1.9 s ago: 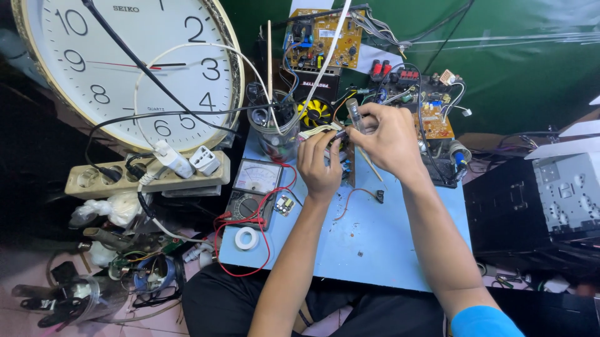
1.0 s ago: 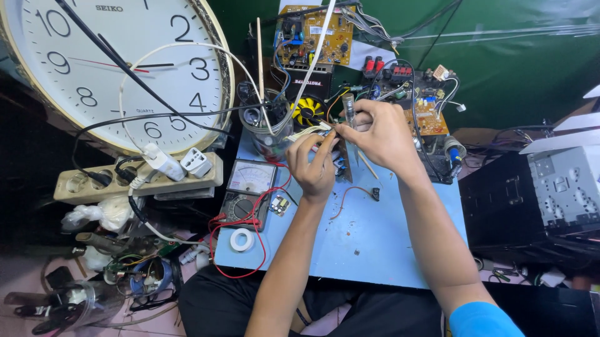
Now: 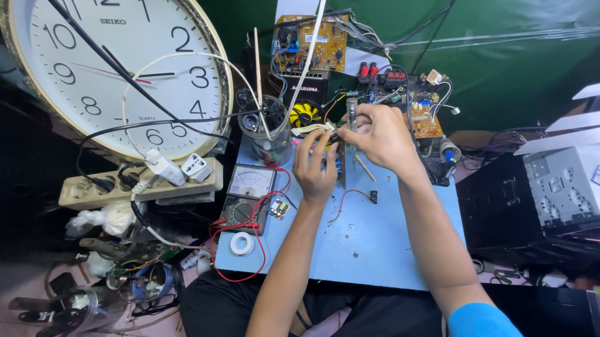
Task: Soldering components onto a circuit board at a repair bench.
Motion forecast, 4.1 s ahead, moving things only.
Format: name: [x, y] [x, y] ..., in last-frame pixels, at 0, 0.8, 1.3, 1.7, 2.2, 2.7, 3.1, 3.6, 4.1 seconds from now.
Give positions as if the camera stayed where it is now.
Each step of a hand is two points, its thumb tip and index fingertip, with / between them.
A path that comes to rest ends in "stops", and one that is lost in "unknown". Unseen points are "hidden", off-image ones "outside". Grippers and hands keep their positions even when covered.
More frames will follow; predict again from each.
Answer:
clear-handled screwdriver: [352, 115] [364, 109] [362, 113] [373, 95] [364, 100] [362, 103] [359, 109] [342, 118] [342, 120]
left hand: [336, 140]/[331, 131] [322, 137]/[317, 126] [333, 140]/[331, 136] [329, 135]/[324, 134] [327, 136]/[323, 134] [324, 139]/[317, 136] [319, 145]/[311, 133] [325, 143]/[316, 134] [320, 141]/[320, 141]
right hand: [346, 130]/[350, 121] [358, 120]/[357, 113] [352, 119]/[351, 112] [354, 100]/[362, 99] [350, 99]/[352, 102] [355, 105]/[355, 101] [352, 115]/[350, 112] [337, 127]/[338, 118] [337, 132]/[338, 119]

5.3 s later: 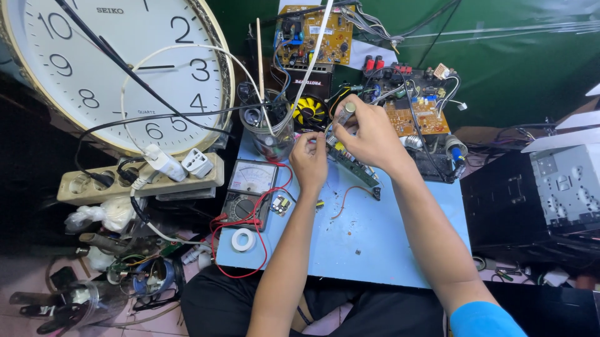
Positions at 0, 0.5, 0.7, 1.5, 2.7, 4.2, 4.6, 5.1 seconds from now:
clear-handled screwdriver: [344, 115] [344, 115] [341, 119] [335, 121] [336, 119] [345, 114] [356, 105] [359, 103]
left hand: [320, 135]/[321, 138] [320, 136]/[321, 139] [321, 138]/[324, 140] [320, 138]/[323, 138] [320, 139]/[322, 138] [329, 138]/[325, 132] [330, 137]/[328, 131] [336, 138]/[325, 129]
right hand: [334, 127]/[338, 118] [335, 124]/[337, 115] [335, 128]/[336, 120] [331, 132]/[331, 122] [333, 129]/[337, 122] [340, 128]/[347, 121] [349, 116]/[355, 111] [352, 111]/[356, 95]

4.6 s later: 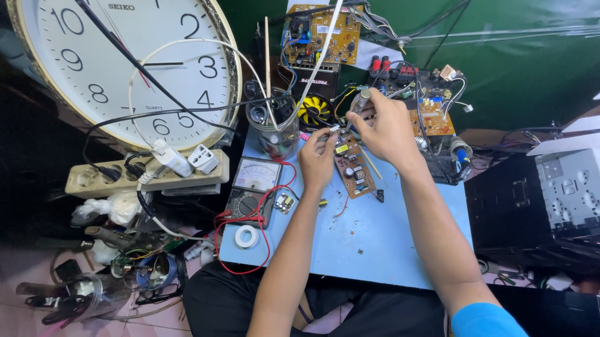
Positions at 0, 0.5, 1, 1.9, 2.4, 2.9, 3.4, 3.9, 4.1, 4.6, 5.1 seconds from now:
clear-handled screwdriver: [360, 104] [364, 102] [365, 100] [359, 98] [363, 94] [369, 89] [369, 89] [369, 89] [369, 89] [370, 89] [365, 98]
left hand: [333, 136]/[331, 130] [339, 137]/[329, 128] [336, 135]/[328, 126] [337, 132]/[328, 125] [336, 134]/[328, 124] [332, 133]/[325, 123] [328, 132]/[322, 123] [331, 132]/[321, 121] [332, 133]/[320, 122] [334, 132]/[321, 123] [334, 131]/[319, 126]
right hand: [354, 115]/[359, 110] [357, 110]/[361, 94] [361, 110]/[361, 91] [354, 111]/[363, 92] [356, 105]/[368, 89] [359, 102]/[375, 85] [354, 101]/[376, 86] [355, 100]/[375, 85] [356, 101]/[377, 86] [357, 101]/[379, 85] [353, 107]/[367, 101]

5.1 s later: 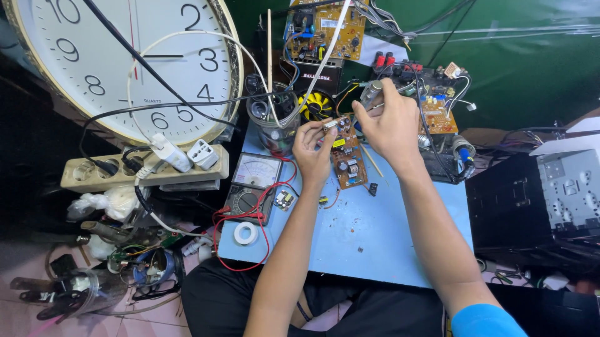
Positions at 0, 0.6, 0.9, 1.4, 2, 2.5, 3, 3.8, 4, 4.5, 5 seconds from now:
clear-handled screwdriver: [369, 95] [362, 102] [376, 91] [369, 96] [357, 103] [372, 92] [372, 93] [366, 91] [377, 87] [371, 89] [371, 90]
left hand: [336, 128]/[322, 123] [337, 128]/[321, 124] [331, 126]/[320, 123] [332, 126]/[318, 124] [337, 127]/[320, 123] [336, 126]/[325, 121] [338, 126]/[329, 119] [340, 130]/[331, 121] [340, 131]/[330, 121] [347, 133]/[341, 120] [347, 133]/[341, 120]
right hand: [357, 104]/[371, 98] [350, 111]/[362, 110] [366, 99]/[378, 101] [355, 103]/[368, 103] [349, 114]/[359, 110] [361, 98]/[370, 98] [356, 97]/[364, 94] [354, 96]/[359, 93] [363, 90]/[369, 88] [356, 91]/[362, 85] [355, 91]/[362, 85]

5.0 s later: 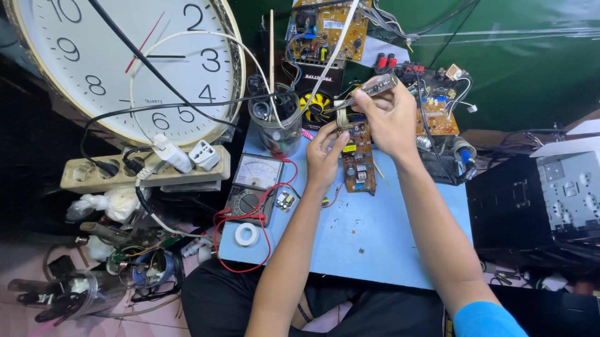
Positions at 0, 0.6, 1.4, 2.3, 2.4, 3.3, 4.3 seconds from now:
brown circuit board with cable connector: [357, 158] [354, 159] [355, 160] [356, 158] [360, 155] [360, 146] [358, 148]
clear-handled screwdriver: [373, 91] [359, 112] [361, 110] [361, 110] [367, 104] [378, 92] [372, 95]
left hand: [348, 134]/[342, 121] [345, 132]/[338, 120] [347, 133]/[341, 121] [338, 126]/[336, 122] [346, 121]/[344, 118] [354, 104]/[358, 100] [347, 110]/[352, 103]
right hand: [357, 92]/[364, 86] [347, 121]/[351, 117] [341, 114]/[346, 117] [341, 114]/[350, 120] [353, 110]/[361, 114] [363, 100]/[364, 97] [360, 103]/[363, 98]

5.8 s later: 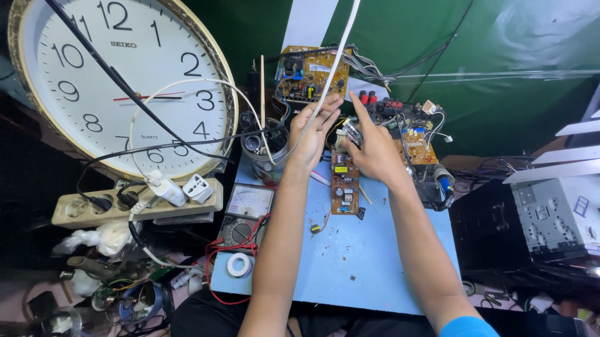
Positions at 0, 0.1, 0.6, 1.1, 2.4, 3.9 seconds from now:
left hand: [328, 122]/[332, 112] [330, 126]/[339, 118] [333, 123]/[328, 134] [331, 119]/[321, 134] [334, 132]/[341, 119] [337, 128]/[338, 128]
right hand: [347, 141]/[352, 95] [347, 141]/[353, 94] [352, 142]/[360, 98] [349, 142]/[361, 103] [349, 144]/[351, 132] [343, 151]/[347, 127]

